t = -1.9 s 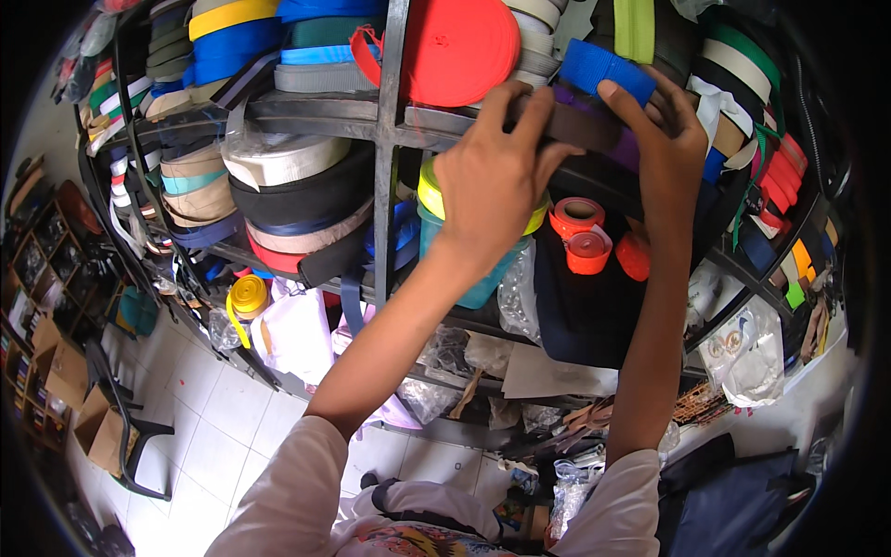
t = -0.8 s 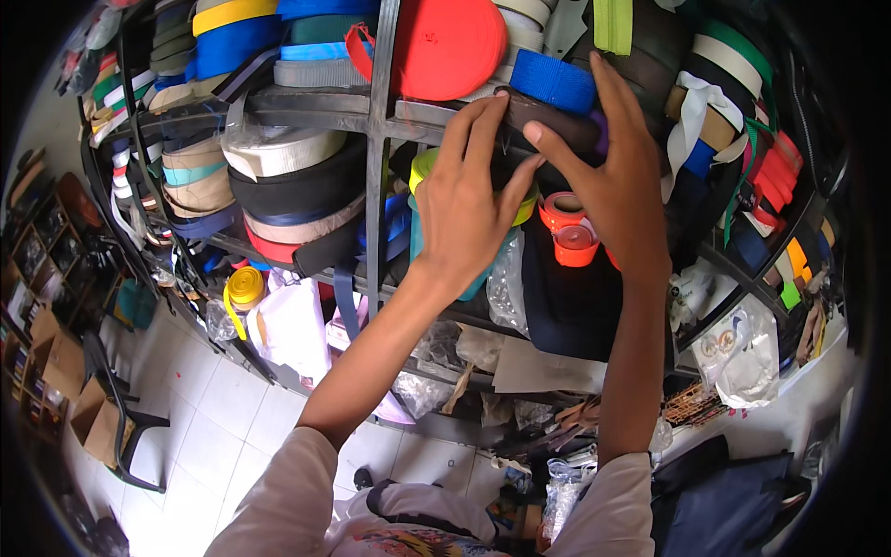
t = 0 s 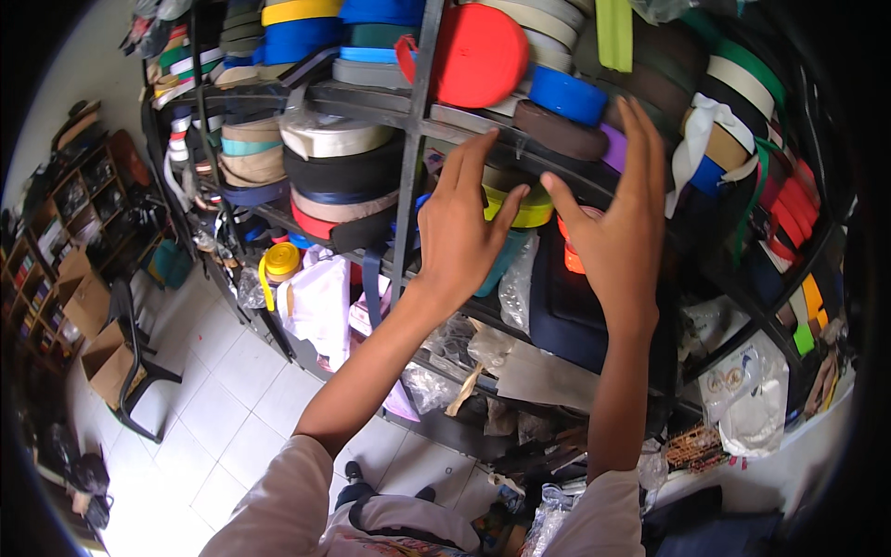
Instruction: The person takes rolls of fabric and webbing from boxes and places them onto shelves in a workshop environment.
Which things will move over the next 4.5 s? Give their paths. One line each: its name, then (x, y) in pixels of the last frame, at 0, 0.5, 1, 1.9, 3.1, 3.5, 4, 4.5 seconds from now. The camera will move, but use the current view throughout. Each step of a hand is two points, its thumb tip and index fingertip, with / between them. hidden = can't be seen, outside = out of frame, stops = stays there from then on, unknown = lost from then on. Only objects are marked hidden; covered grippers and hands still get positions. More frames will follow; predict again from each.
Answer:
left hand: (518, 189)/(494, 134) (238, 262)/(227, 234) (67, 345)/(64, 338) unknown
right hand: (565, 176)/(619, 105) (263, 249)/(260, 232) (77, 330)/(81, 315) unknown

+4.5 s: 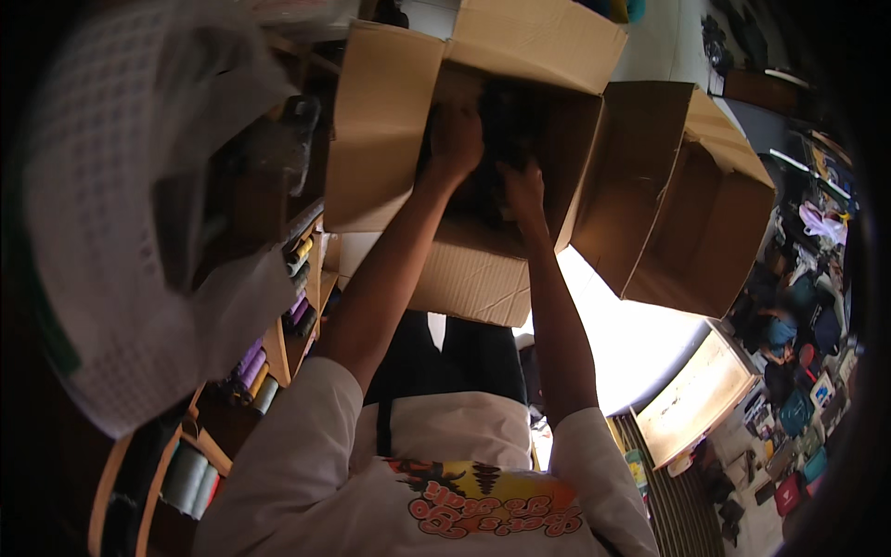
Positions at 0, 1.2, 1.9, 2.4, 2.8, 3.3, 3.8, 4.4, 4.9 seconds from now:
navy webbing roll: hidden (490, 115) (516, 199) (723, 470) (702, 521) (686, 473) (709, 468) (743, 450) (781, 409)
black webbing roll: hidden hidden (608, 269) (636, 473) (625, 505) (677, 485) (696, 476) (731, 461) (771, 420)
left hand: (474, 131)/(469, 113) (507, 133)/(484, 91) (543, 208)/(532, 156) (716, 487)/(742, 448) (700, 531)/(712, 511) (686, 486)/(685, 467) (697, 475)/(715, 465) (742, 457)/(740, 450) (788, 407)/(782, 405)
right hand: (499, 165)/(511, 155) (501, 157)/(503, 136) (627, 278)/(616, 248) (629, 485)/(662, 452) (617, 510)/(643, 496) (672, 487)/(684, 484) (694, 480)/(703, 472) (731, 466)/(736, 457) (771, 423)/(775, 416)

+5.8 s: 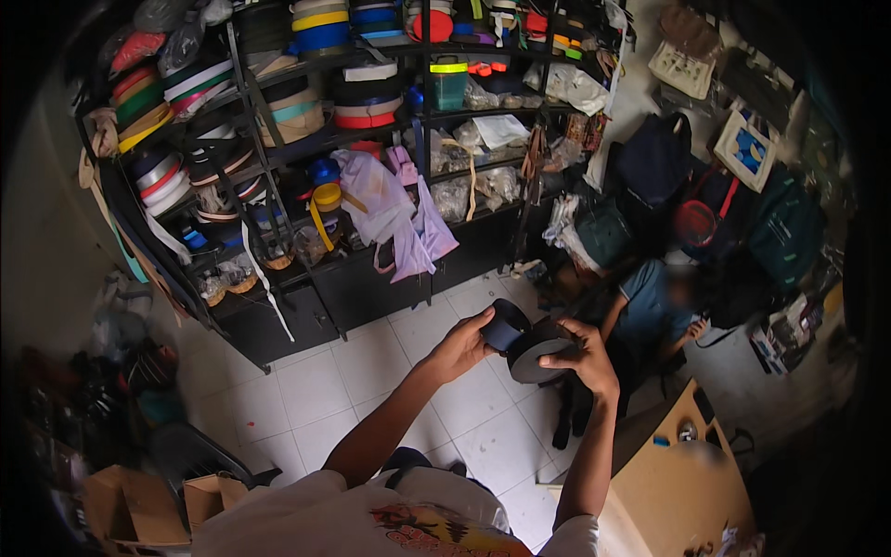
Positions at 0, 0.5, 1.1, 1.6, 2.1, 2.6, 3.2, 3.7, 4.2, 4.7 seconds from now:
navy webbing roll: (504, 324) (487, 217) (491, 133) (497, 57) (465, 14) (462, 17) stops
black webbing roll: (542, 352) (510, 232) (510, 146) (512, 72) (505, 69) (501, 68) (498, 66) (506, 71) (537, 45) (533, 44)
left hand: (488, 308)/(508, 313) (483, 214)/(492, 215) (496, 143)/(486, 130) (505, 64)/(495, 52) (477, 21)/(457, 18) (469, 18)/(451, 14) (467, 16)/(454, 13) (463, 18)/(458, 11) (485, 27)/(481, 24) (532, 57)/(534, 51)
right hand: (539, 363)/(546, 335) (509, 237)/(504, 210) (514, 152)/(507, 137) (520, 69)/(507, 59) (516, 61)/(505, 59) (510, 60)/(498, 60) (506, 59)/(498, 55) (520, 64)/(512, 61) (542, 42)/(548, 40) (539, 42)/(542, 40)

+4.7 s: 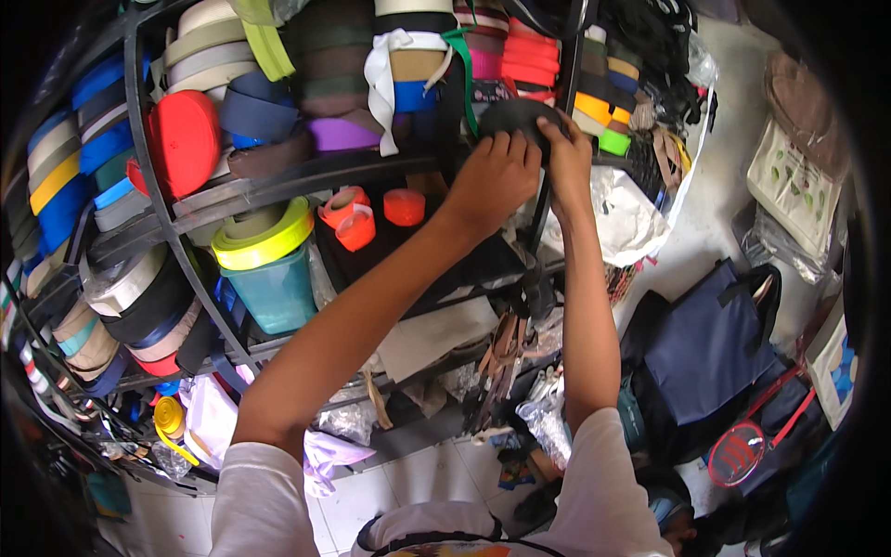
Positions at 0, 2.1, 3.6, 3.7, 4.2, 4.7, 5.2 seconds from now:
black webbing roll: (519, 128) (453, 211) (263, 335) (255, 345) (198, 307) (212, 284) (219, 281)
left hand: (511, 172)/(519, 151) (316, 252)/(299, 234) (250, 382)/(212, 345) (245, 389)/(206, 353) (229, 365)/(194, 328) (235, 330)/(220, 299) (238, 320)/(223, 293)
right hand: (538, 120)/(548, 111) (443, 240)/(481, 195) (278, 389)/(294, 290) (270, 396)/(280, 301) (209, 334)/(179, 272) (220, 297)/(209, 251) (228, 307)/(224, 259)

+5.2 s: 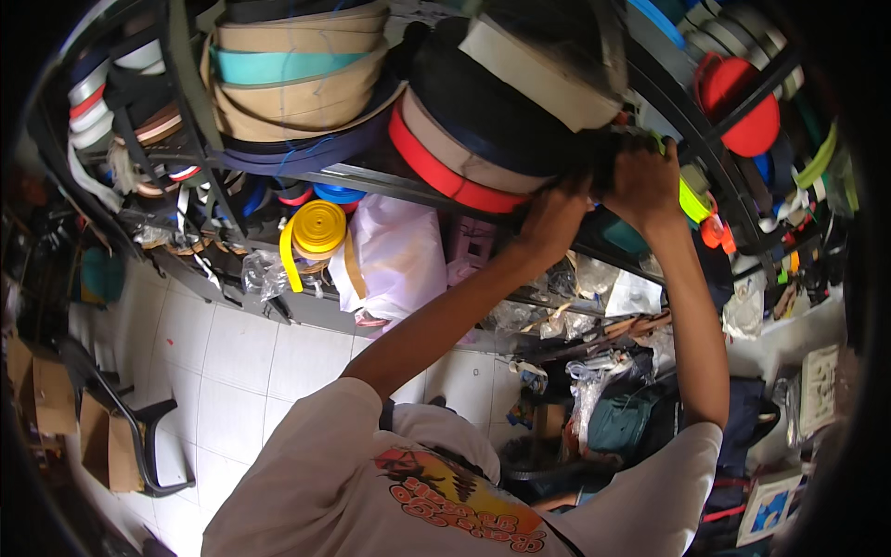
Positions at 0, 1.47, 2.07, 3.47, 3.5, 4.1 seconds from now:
left hand: (584, 205)/(588, 171) (191, 513)/(177, 501) outside unknown
right hand: (599, 194)/(626, 154) (211, 521)/(200, 508) outside/(149, 555) unknown

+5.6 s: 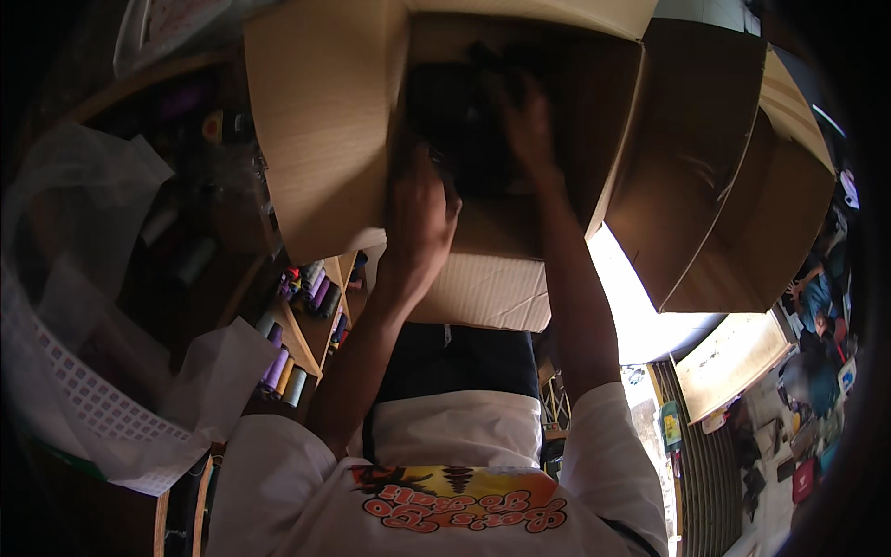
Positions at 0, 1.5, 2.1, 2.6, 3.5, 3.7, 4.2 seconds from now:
wide purplish-brown webbing roll: hidden (405, 239) (544, 370) (671, 464) (734, 425) (745, 420) (783, 394)
small cream webbing roll: hidden (483, 179) (623, 416) (635, 460) (700, 441) (712, 436) (745, 413)
left hand: (454, 193)/(435, 141) (381, 258)/(361, 226) (513, 404)/(497, 316) (672, 475)/(689, 451) (740, 427)/(746, 413) (750, 423)/(756, 409) (786, 396)/(793, 385)
right hand: (497, 86)/(502, 66) (475, 177)/(479, 155) (635, 434)/(661, 382) (642, 470)/(650, 450) (699, 448)/(703, 438) (711, 442)/(714, 433) (745, 418)/(747, 409)

